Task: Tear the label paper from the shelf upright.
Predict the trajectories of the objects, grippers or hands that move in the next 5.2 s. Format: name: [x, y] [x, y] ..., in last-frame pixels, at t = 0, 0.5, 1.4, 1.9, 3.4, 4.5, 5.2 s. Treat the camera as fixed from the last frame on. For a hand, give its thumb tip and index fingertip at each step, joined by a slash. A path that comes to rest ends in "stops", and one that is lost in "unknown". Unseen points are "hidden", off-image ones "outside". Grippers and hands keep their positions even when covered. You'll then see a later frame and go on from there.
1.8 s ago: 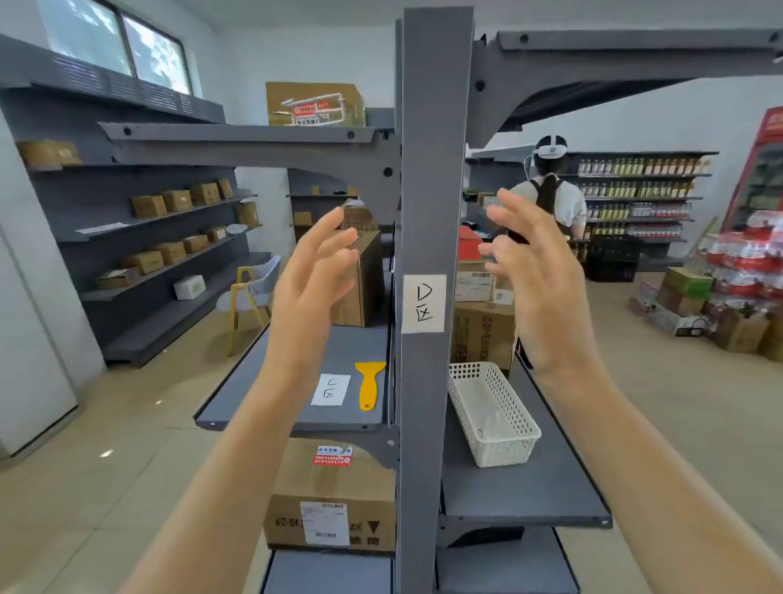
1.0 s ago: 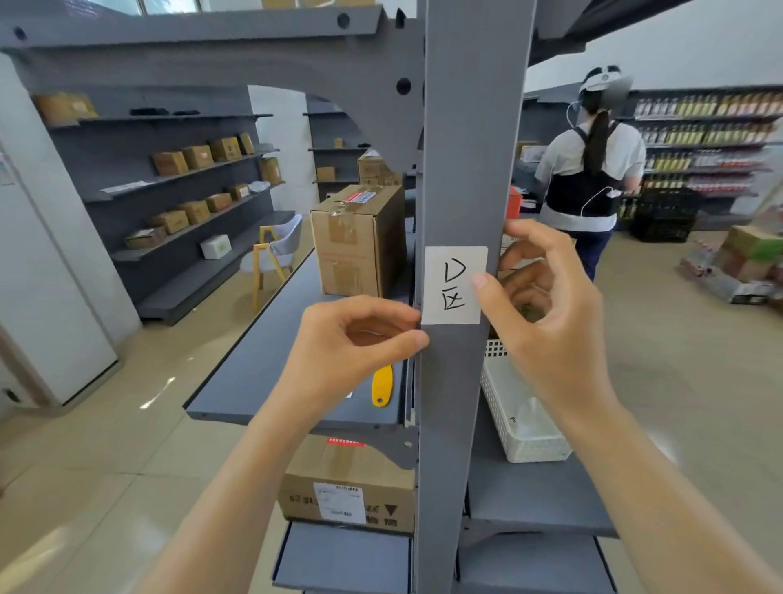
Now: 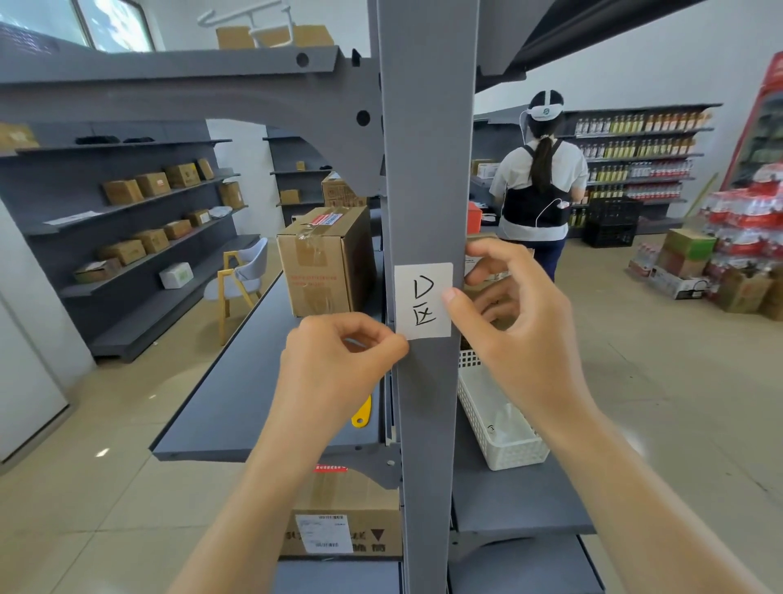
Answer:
white label marked D区: [423, 300] [424, 301] [426, 306] [433, 298] [434, 327] [432, 323] [514, 341]
left hand: [395, 335]/[397, 347] [405, 343]/[417, 349] [393, 324]/[367, 310] [405, 353]/[425, 291] [428, 339]/[427, 298] [416, 322]/[419, 287] [502, 348]/[529, 286]
right hand: [450, 291]/[464, 250] [461, 286]/[474, 346] [439, 289]/[440, 317] [431, 310]/[447, 311] [443, 332]/[437, 307] [449, 323]/[419, 299] [504, 342]/[519, 307]

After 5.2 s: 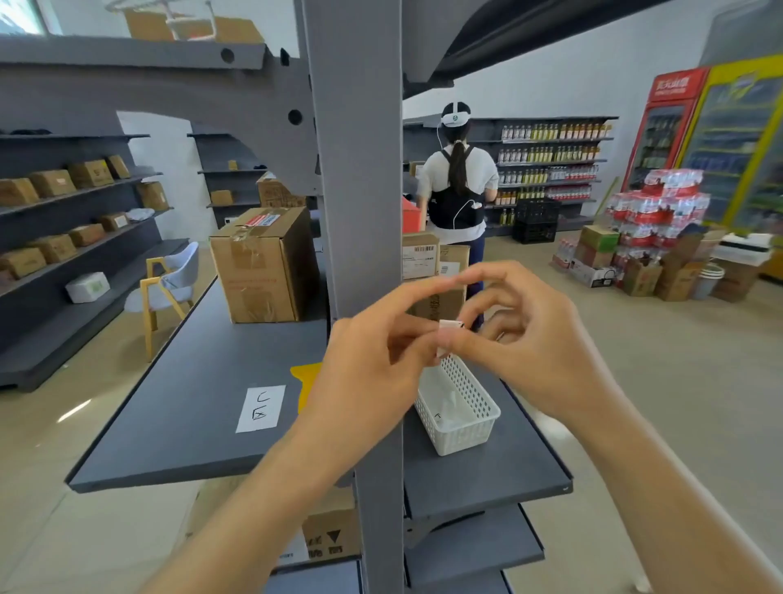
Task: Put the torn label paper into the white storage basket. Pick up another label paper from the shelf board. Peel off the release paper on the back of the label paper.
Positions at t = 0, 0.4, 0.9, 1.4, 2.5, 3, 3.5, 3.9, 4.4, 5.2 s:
white label marked D区: [449, 328] [525, 344] hidden hidden hidden hidden hidden hidden hidden hidden
white label marked C区: [261, 408] [261, 408] [261, 408] [261, 408] [261, 408] [256, 408] [207, 380] [180, 400] [187, 424] [199, 441]
left hand: [439, 335]/[459, 276] [512, 351]/[523, 298] [456, 348]/[450, 329] [475, 334]/[484, 319] [221, 383]/[231, 371] [254, 396]/[249, 382] [205, 369]/[214, 356] [180, 349]/[194, 326] [238, 385]/[227, 316] [246, 405]/[260, 329]
right hand: [440, 330]/[452, 297] [508, 348]/[508, 343] [465, 357]/[453, 353] [510, 339]/[500, 315] [251, 370]/[228, 334] [251, 398]/[256, 370] [223, 349]/[214, 352] [218, 352]/[206, 365] [253, 362]/[234, 390] [249, 377]/[238, 399]

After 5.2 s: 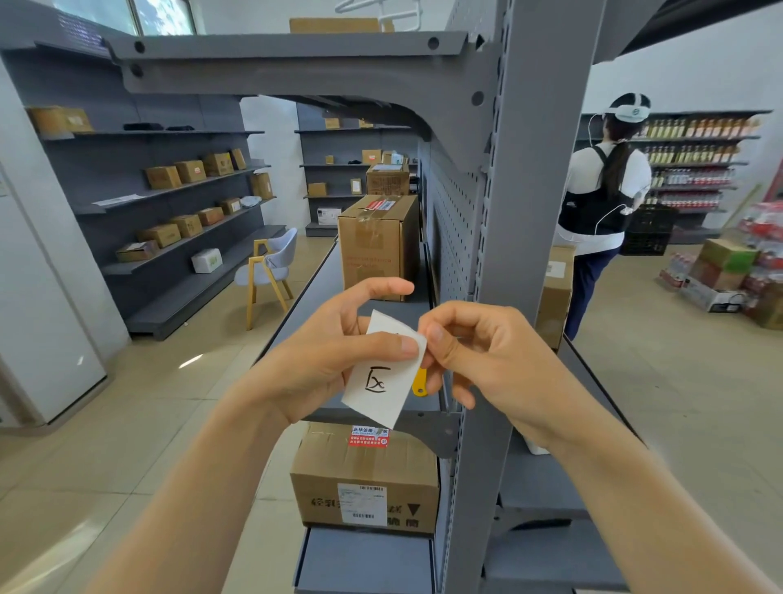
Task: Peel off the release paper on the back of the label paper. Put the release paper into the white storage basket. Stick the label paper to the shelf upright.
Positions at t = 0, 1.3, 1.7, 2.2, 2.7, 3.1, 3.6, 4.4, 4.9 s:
white label marked C区: [383, 369] [461, 293] [544, 273] [667, 297] [596, 310] [592, 312] [628, 301] [590, 300] [519, 299]
translucent release paper: hidden [466, 332] [596, 289] [732, 327] [564, 374] [545, 389] [551, 409] stops
left hand: [415, 348]/[421, 288] [424, 286]/[444, 291] [504, 267]/[517, 274] [617, 292]/[628, 298] [555, 311]/[564, 314] [555, 312]/[562, 313] [585, 302]/[595, 304] [525, 253]/[583, 279] [500, 259]/[500, 276]
right hand: [423, 323]/[408, 343] [502, 290]/[482, 308] [661, 304]/[638, 311] outside [594, 342]/[596, 354] [555, 348]/[567, 364] [588, 329]/[581, 338] [595, 241]/[586, 266] [546, 256]/[535, 273]

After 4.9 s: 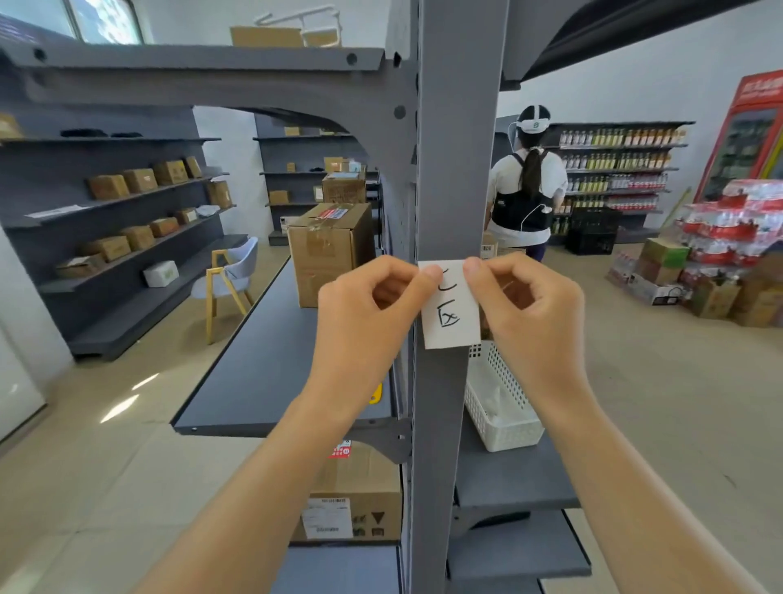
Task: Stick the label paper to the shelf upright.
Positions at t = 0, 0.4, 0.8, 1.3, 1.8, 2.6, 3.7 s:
left hand: [430, 266]/[433, 282] [442, 271]/[426, 284] [440, 267]/[422, 288] [436, 256]/[415, 269] [436, 309]/[410, 306] [439, 290]/[401, 293] [439, 329]/[408, 324]
right hand: [474, 262]/[467, 278] [477, 269]/[470, 281] [469, 264]/[468, 284] [449, 261]/[483, 273] [447, 305]/[492, 319] [454, 282]/[489, 305] [448, 323]/[482, 324]

